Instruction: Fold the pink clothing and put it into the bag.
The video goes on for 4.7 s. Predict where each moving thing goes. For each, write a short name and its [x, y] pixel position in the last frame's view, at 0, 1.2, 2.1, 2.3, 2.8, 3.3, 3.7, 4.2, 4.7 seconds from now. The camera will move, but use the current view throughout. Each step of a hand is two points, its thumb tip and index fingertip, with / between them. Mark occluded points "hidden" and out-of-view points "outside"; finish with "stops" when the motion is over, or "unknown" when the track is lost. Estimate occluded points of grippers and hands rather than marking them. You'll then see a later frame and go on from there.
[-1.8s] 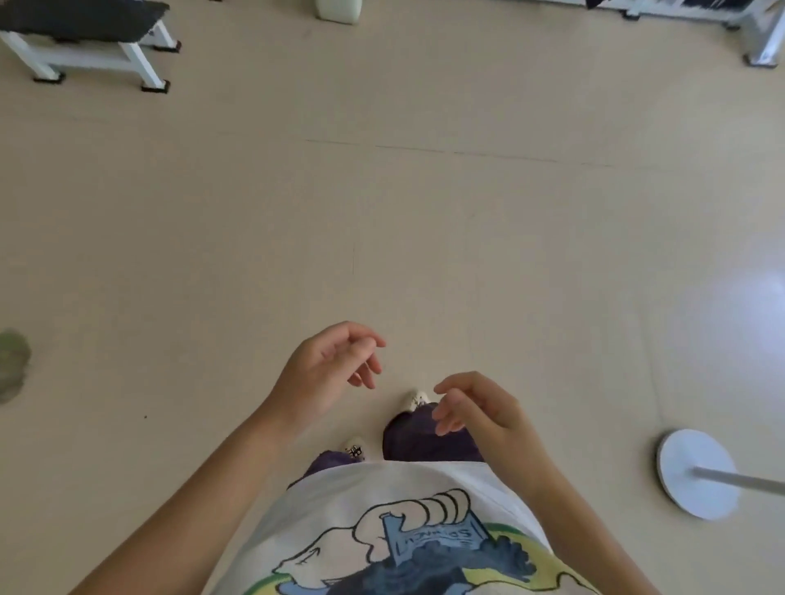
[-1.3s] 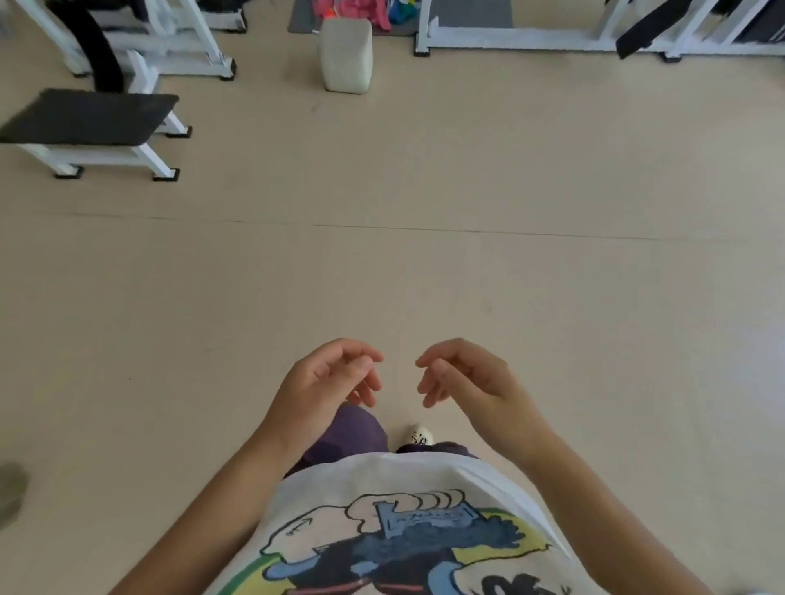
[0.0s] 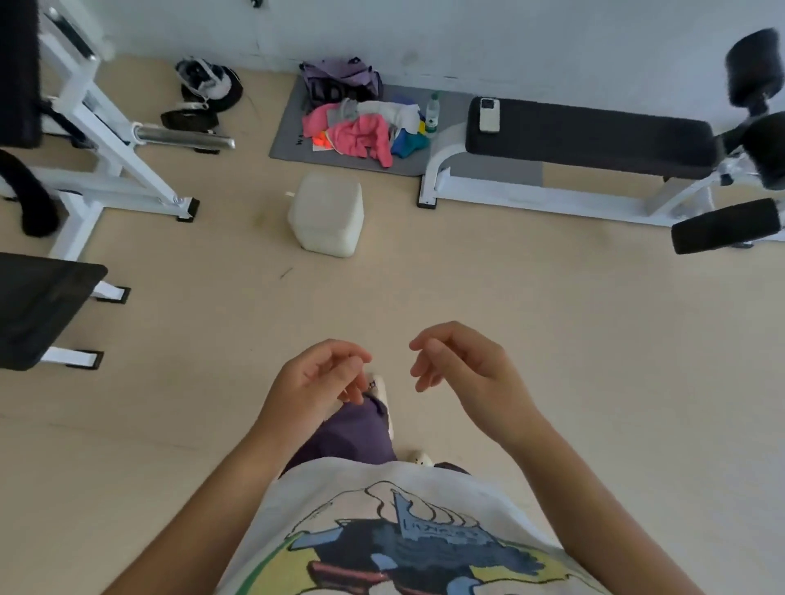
pink cloth: [364, 137] [364, 137] [364, 137] [364, 137] [363, 123] [328, 32] [327, 54] [333, 41] [331, 46]
left hand: [357, 360]/[370, 361] outside [335, 23]/[336, 28] [349, 96]/[350, 95] [364, 111]/[363, 111] [329, 26]/[328, 24] [328, 16]/[330, 20] [323, 24]/[320, 30] [327, 22]/[323, 26]
right hand: [430, 343]/[414, 351] outside [363, 50]/[362, 50] [373, 104]/[374, 106] [369, 105]/[373, 105] [339, 19]/[347, 31] [330, 15]/[330, 19] [351, 25]/[353, 29] [339, 21]/[342, 26]

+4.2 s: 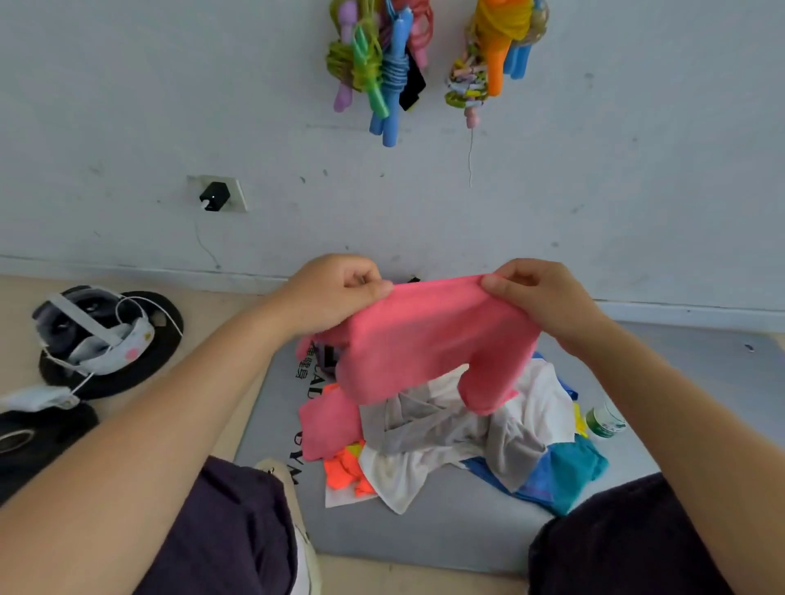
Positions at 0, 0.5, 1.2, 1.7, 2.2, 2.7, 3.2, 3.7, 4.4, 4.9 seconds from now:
pink cloth: [423, 334] [423, 360] [480, 340] [439, 435] [441, 351] [430, 385] [422, 394] [461, 401] [427, 419] [485, 414]
left hand: [390, 285]/[375, 302] [408, 286]/[392, 297] [415, 261]/[412, 277] [475, 320]/[454, 337] [447, 308]/[429, 321] [393, 250]/[388, 267] [418, 291]/[400, 309] [423, 310]/[435, 303] [447, 321]/[437, 324] [459, 315]/[475, 324]
right hand: [482, 282]/[487, 292] [452, 280]/[460, 290] [514, 298]/[508, 296] [480, 335]/[474, 320] [475, 357]/[484, 340] [485, 334]/[490, 351] [489, 337]/[490, 350] [467, 362]/[454, 341] [451, 355]/[455, 358] [463, 322]/[473, 324]

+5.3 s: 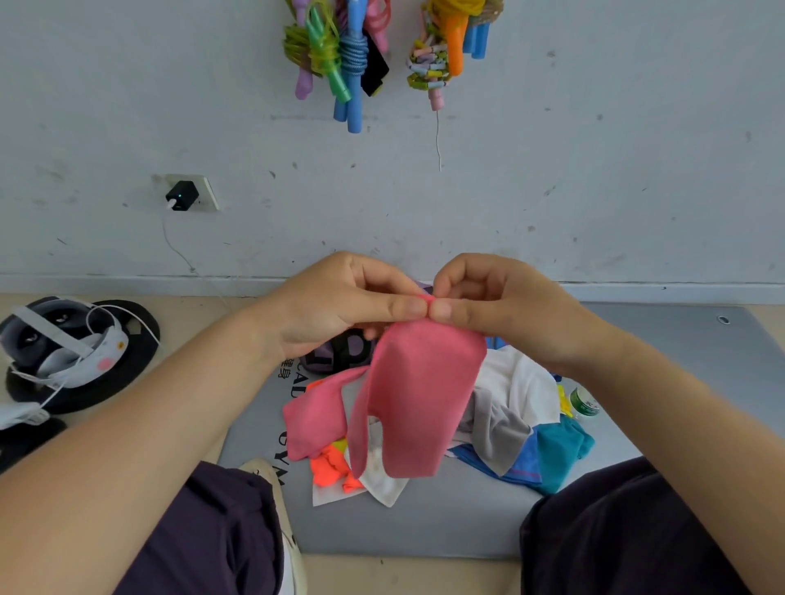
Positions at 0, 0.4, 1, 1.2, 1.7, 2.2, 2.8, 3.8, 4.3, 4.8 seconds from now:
pink cloth: [420, 386] [435, 354] [408, 350] [422, 346] [424, 313] [413, 373] [421, 396] [436, 336] [431, 318] [435, 370]
left hand: [423, 310]/[434, 308] [353, 252]/[351, 252] [333, 269]/[336, 271] [339, 278]/[341, 279] [328, 253]/[324, 268] [359, 274]/[357, 281] [430, 289]/[445, 310] [377, 246]/[383, 273] [391, 270]/[412, 272] [376, 251]/[389, 233]
right hand: [429, 313]/[433, 304] [466, 304]/[468, 312] [507, 302]/[499, 297] [516, 291]/[513, 291] [512, 273]/[539, 281] [476, 315]/[471, 312] [435, 311]/[445, 306] [488, 261]/[494, 280] [486, 284]/[459, 296] [486, 260]/[479, 248]

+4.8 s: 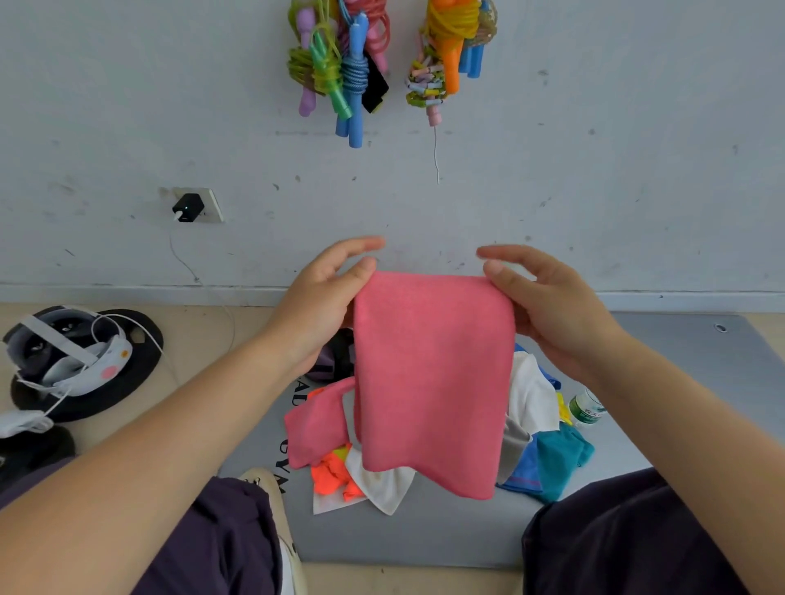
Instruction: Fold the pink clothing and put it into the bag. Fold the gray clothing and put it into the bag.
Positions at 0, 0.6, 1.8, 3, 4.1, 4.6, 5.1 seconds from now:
pink cloth: [433, 374] [428, 341] [426, 305] [372, 288] [335, 317] [314, 309] [314, 309]
purple duffel bag: [336, 358] [336, 358] [336, 358] [337, 280] [309, 253] [313, 267] [295, 276]
left hand: [376, 260]/[389, 243] [385, 271]/[378, 287] [361, 272]/[341, 275] [341, 332]/[333, 325] [324, 322]/[312, 280] [326, 317]/[316, 283] [369, 363]/[363, 367]
right hand: [481, 268]/[474, 257] [479, 283]/[482, 291] [455, 276]/[462, 286] [390, 305]/[385, 288] [330, 319]/[339, 328] [334, 310]/[334, 309] [392, 383]/[398, 387]

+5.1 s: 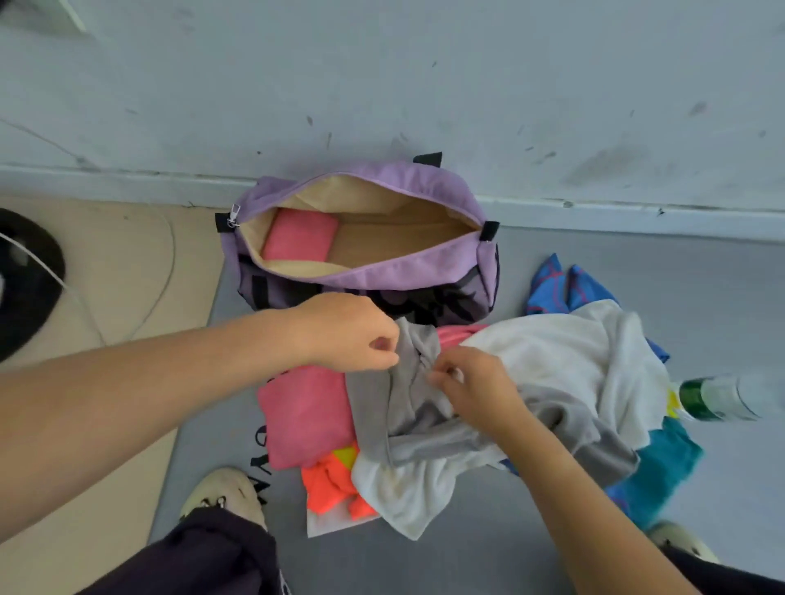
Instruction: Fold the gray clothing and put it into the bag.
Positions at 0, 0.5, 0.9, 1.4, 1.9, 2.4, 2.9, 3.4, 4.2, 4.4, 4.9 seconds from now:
gray cloth: [423, 405] [529, 384] [505, 527] outside [569, 478] [610, 522] [490, 555] [585, 464] [479, 474] [494, 451] outside

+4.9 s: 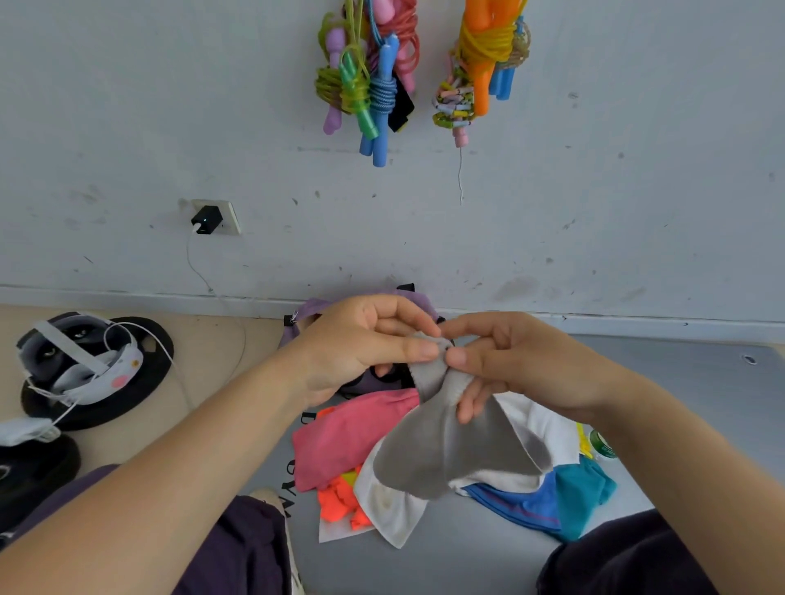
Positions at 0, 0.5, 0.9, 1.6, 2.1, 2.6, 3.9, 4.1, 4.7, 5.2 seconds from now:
gray cloth: [454, 442] [423, 422] [409, 395] [435, 427] [438, 386] [437, 433] [427, 388] [414, 368] [449, 419] [428, 432]
left hand: [442, 353]/[440, 333] [422, 317]/[422, 324] [405, 310]/[410, 313] [432, 318]/[437, 321] [433, 311]/[451, 311] [440, 331]/[445, 331] [342, 323]/[347, 326] [337, 324]/[327, 338] [351, 302]/[334, 322] [438, 335]/[445, 339]
right hand: [444, 355]/[420, 339] [456, 333]/[455, 325] [451, 342]/[450, 336] [433, 337]/[428, 344] [450, 309]/[454, 315] [447, 330]/[442, 312] [528, 342]/[526, 343] [532, 323]/[529, 324] [517, 328]/[529, 324] [452, 351]/[451, 355]

